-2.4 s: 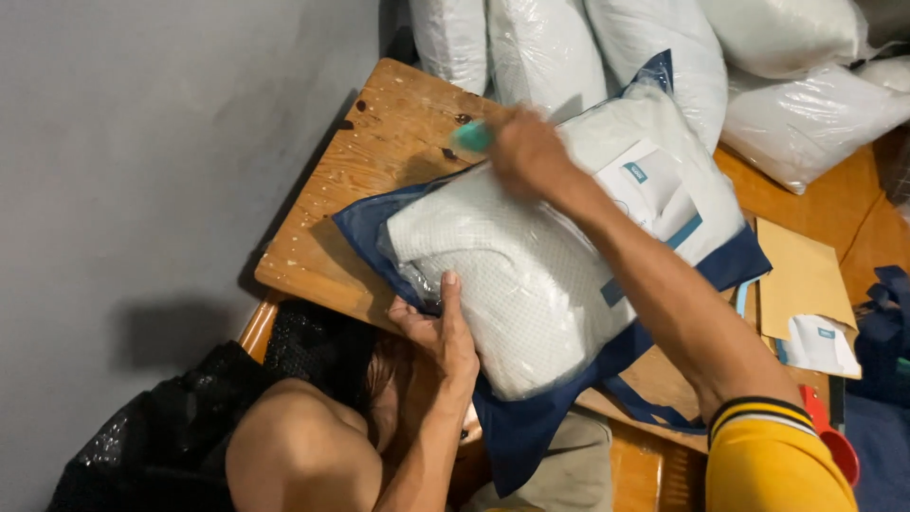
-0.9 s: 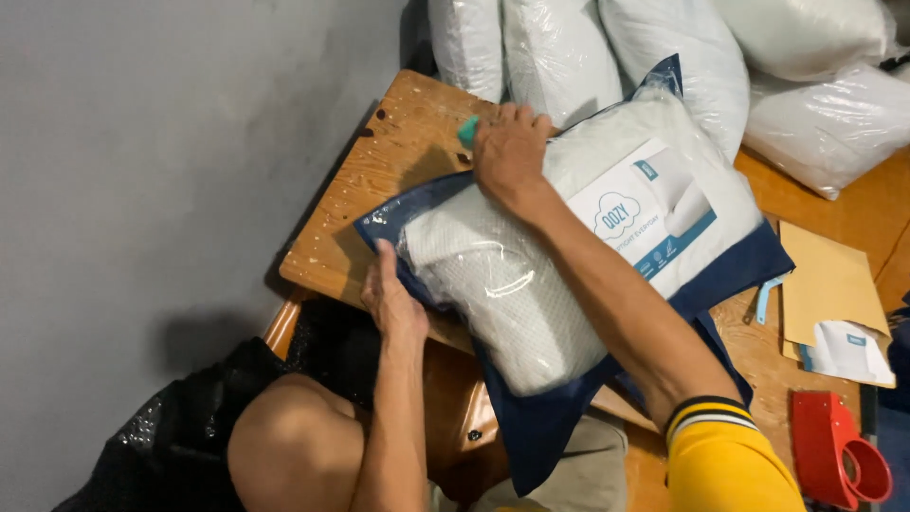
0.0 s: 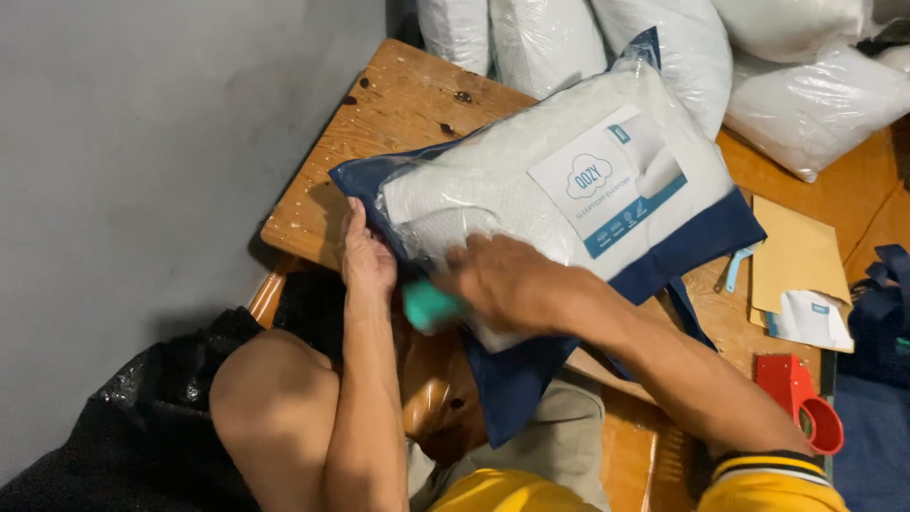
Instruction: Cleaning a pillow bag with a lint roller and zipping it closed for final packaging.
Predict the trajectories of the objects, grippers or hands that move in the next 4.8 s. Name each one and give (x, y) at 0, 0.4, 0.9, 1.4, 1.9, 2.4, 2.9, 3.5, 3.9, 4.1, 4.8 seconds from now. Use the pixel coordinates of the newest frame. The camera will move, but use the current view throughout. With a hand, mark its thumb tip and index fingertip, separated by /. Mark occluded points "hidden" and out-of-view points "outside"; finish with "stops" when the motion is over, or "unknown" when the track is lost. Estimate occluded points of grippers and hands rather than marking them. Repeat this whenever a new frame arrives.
white pillow in navy and clear carry bag: (547, 220) (566, 222) (557, 222) (551, 219) (543, 221) (552, 183) (556, 181) (563, 179) stops
teal block-shaped brush: (434, 304) (363, 197) (390, 205) (475, 230) (586, 280) (519, 131) (539, 219) (492, 275) (521, 360) (511, 300) (514, 303)
left hand: (359, 194)/(367, 192) (371, 222)/(365, 211) (361, 208)/(372, 209) (427, 238)/(402, 262) (427, 252)/(404, 269) (431, 221)/(428, 231) (451, 228)/(428, 252) (460, 276)/(455, 275) (454, 269)/(449, 280) (462, 283)/(442, 285) (484, 300)/(474, 294)
right hand: (476, 309)/(457, 281) (391, 195)/(367, 187) (425, 211)/(400, 193) (510, 274)/(477, 237) (586, 311)/(605, 267) (536, 167)/(532, 127) (552, 262)/(547, 224) (509, 308)/(508, 265) (540, 383)/(527, 338) (519, 326)/(530, 282) (525, 320)/(540, 288)

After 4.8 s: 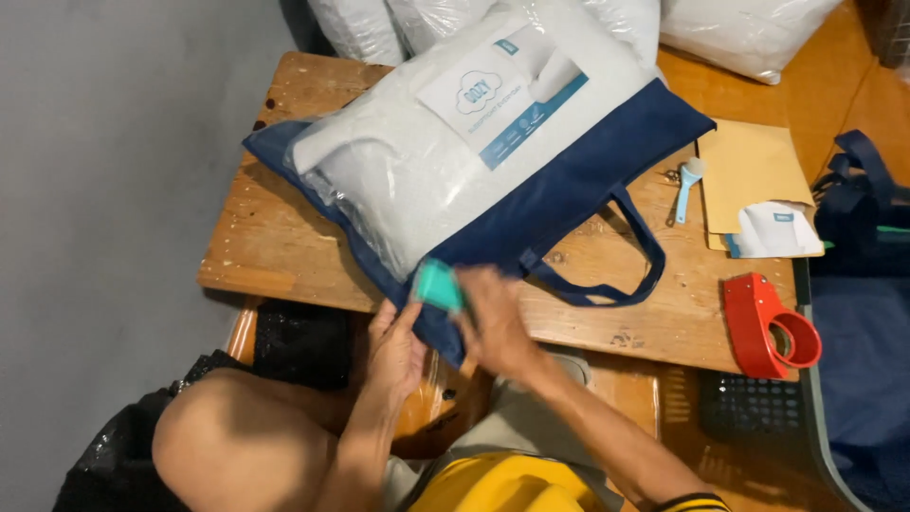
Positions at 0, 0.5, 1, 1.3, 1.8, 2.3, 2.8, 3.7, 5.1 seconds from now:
white pillow in navy and clear carry bag: (473, 149) (471, 152) (482, 161) (481, 153) (478, 153) (483, 154) (479, 155) (473, 158) (460, 165)
teal block-shaped brush: (441, 287) (447, 312) (421, 305) (446, 348) (452, 393) (428, 385) (532, 216) (603, 135) (654, 143)
left hand: (421, 290)/(415, 285) (410, 320)/(404, 325) (398, 323)/(402, 325) (398, 331)/(400, 332) (397, 317)/(407, 314) (407, 328)/(426, 353) (404, 324)/(411, 317) (392, 320)/(401, 309) (348, 313)/(359, 320)
right hand: (457, 302)/(463, 266) (476, 309)/(467, 286) (438, 334)/(430, 297) (467, 380)/(448, 335) (467, 407)/(451, 358) (440, 399)/(427, 355) (510, 245)/(535, 211) (592, 173)/(616, 140) (628, 171)/(663, 156)

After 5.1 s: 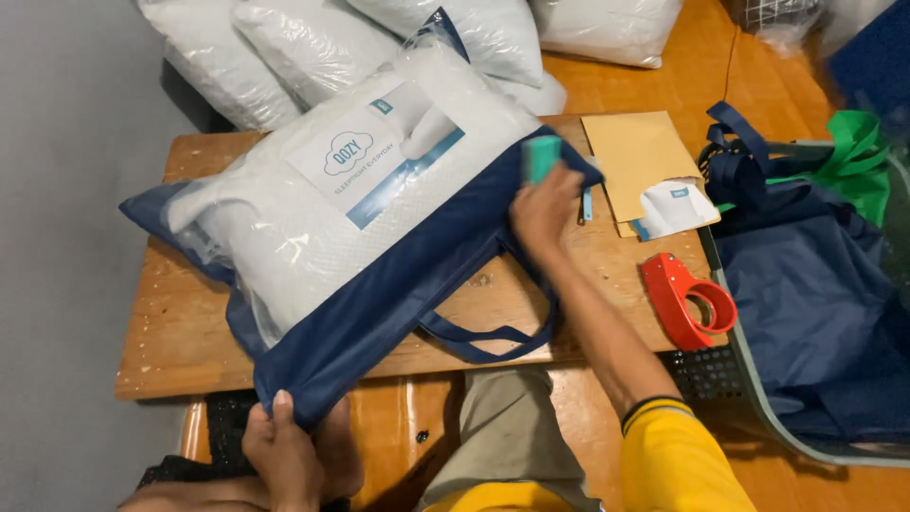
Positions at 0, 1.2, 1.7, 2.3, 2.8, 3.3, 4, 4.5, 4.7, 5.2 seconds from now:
white pillow in navy and clear carry bag: (363, 220) (370, 205) (369, 170) (375, 164) (369, 175) (373, 180) (363, 180) stops
teal block-shaped brush: (542, 159) (631, 182) stops
small light blue brush with handle: (587, 203) (588, 178) (571, 162) (518, 258) (355, 342) (332, 331) (347, 288) (441, 314) (421, 313) (342, 311)
left hand: (276, 397)/(292, 401) (326, 325)/(253, 322) (298, 272)/(240, 248) (363, 330)/(341, 322) (353, 345)/(327, 347) (345, 356)/(330, 355) (318, 332)/(298, 310) (344, 336)/(326, 323) (343, 324)/(316, 308) (327, 308)/(322, 290)
right hand: (527, 189)/(554, 169) (595, 192)/(598, 190) (586, 188)/(575, 184) (541, 279)/(536, 262) (373, 346)/(354, 337) (349, 331)/(335, 322) (364, 293)/(368, 297) (450, 327)/(448, 321) (433, 325)/(433, 319) (355, 319)/(353, 315)

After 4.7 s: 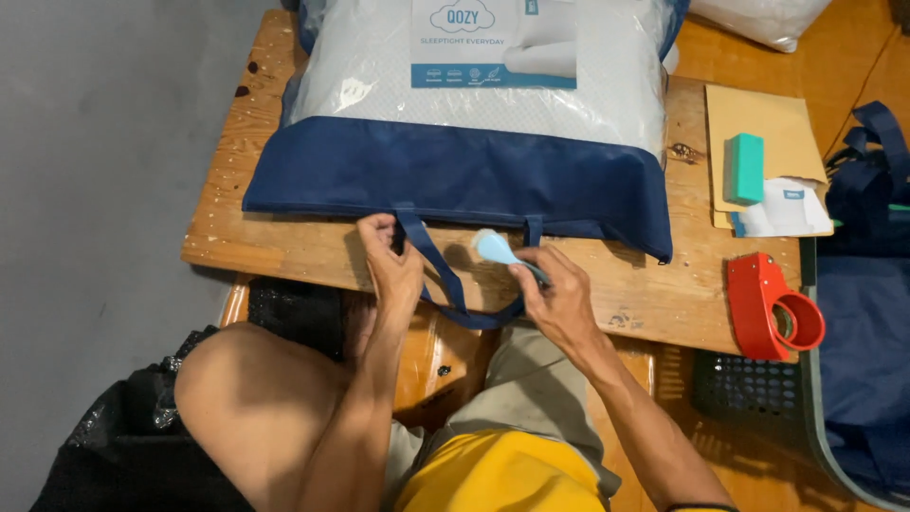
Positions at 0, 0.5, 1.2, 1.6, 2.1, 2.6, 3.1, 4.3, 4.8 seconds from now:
white pillow in navy and clear carry bag: (476, 97) (475, 99) (483, 101) (488, 101) (485, 106) (487, 102) (489, 104) (480, 113) (479, 115)
small light blue brush with handle: (499, 250) (419, 228) (536, 222) (593, 234) (564, 245) (556, 246) (549, 231) (531, 244) (524, 250)
left hand: (411, 243)/(388, 220) (399, 222)/(398, 203) (387, 214)/(392, 204) (439, 243)/(445, 219) (517, 249)/(516, 250) (512, 239)/(513, 244) (508, 236)/(507, 242) (513, 284)/(511, 290) (513, 231)/(529, 233)
right hand: (513, 264)/(513, 258) (432, 239)/(431, 234) (553, 238)/(553, 235) (600, 254)/(599, 253) (577, 261)/(578, 259) (564, 259)/(568, 258) (563, 244)/(567, 244) (547, 255)/(537, 245) (539, 268)/(534, 271)

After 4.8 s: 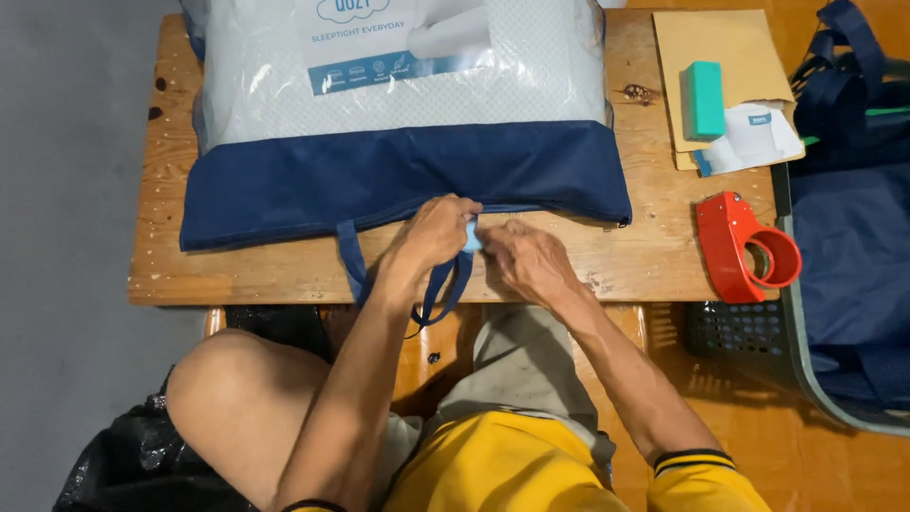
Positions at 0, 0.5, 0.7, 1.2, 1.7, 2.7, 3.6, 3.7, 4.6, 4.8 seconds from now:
small light blue brush with handle: (472, 236) (460, 362) (461, 379) (368, 233) (348, 209) (349, 223) (362, 276) (363, 284) (394, 229) (414, 249)
left hand: (461, 216)/(480, 214) (466, 225)/(482, 201) (460, 230)/(469, 206) (331, 252)/(349, 261) (350, 231)/(344, 233) (379, 278)/(372, 271) (377, 286)/(361, 285) (378, 290)/(355, 284) (382, 241)/(380, 215) (378, 238)/(371, 216)
right hand: (490, 252)/(486, 255) (481, 344)/(470, 349) (477, 365)/(456, 361) (388, 240)/(375, 217) (363, 213)/(346, 200) (364, 225)/(356, 222) (372, 273)/(368, 272) (374, 276)/(362, 274) (406, 244)/(405, 234) (426, 266)/(428, 257)

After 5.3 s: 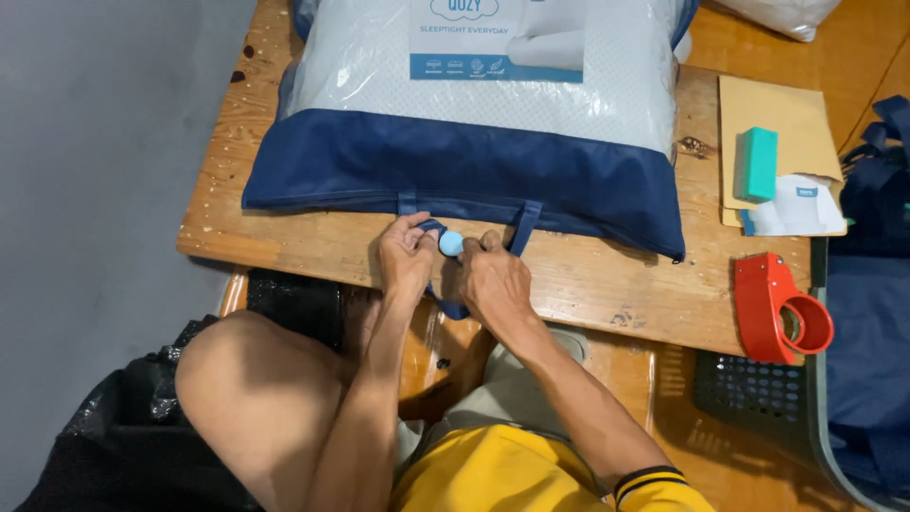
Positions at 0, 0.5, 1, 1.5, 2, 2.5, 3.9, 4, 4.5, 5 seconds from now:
white pillow in navy and clear carry bag: (476, 97) (475, 96) (476, 99) (476, 101) (475, 101) (478, 101) (497, 80) (498, 78) (484, 73) (482, 74)
small light blue brush with handle: (452, 245) (445, 229) (451, 249) (475, 266) (513, 263) (440, 280) (578, 221) (574, 222) (523, 77) (529, 157)
left hand: (435, 230)/(428, 209) (416, 227)/(414, 211) (414, 231)/(409, 212) (449, 259)/(468, 243) (449, 271)/(449, 261) (414, 288)/(413, 284) (463, 134)/(468, 128) (478, 62)/(478, 66) (491, 26)/(495, 38) (483, 18)/(486, 27)
right hand: (465, 260)/(466, 251) (460, 246)/(460, 237) (467, 271)/(469, 260) (492, 283)/(490, 264) (522, 285)/(523, 262) (466, 306)/(450, 285) (576, 245)/(586, 217) (576, 246)/(586, 218) (554, 105)/(536, 71) (552, 177)/(537, 148)

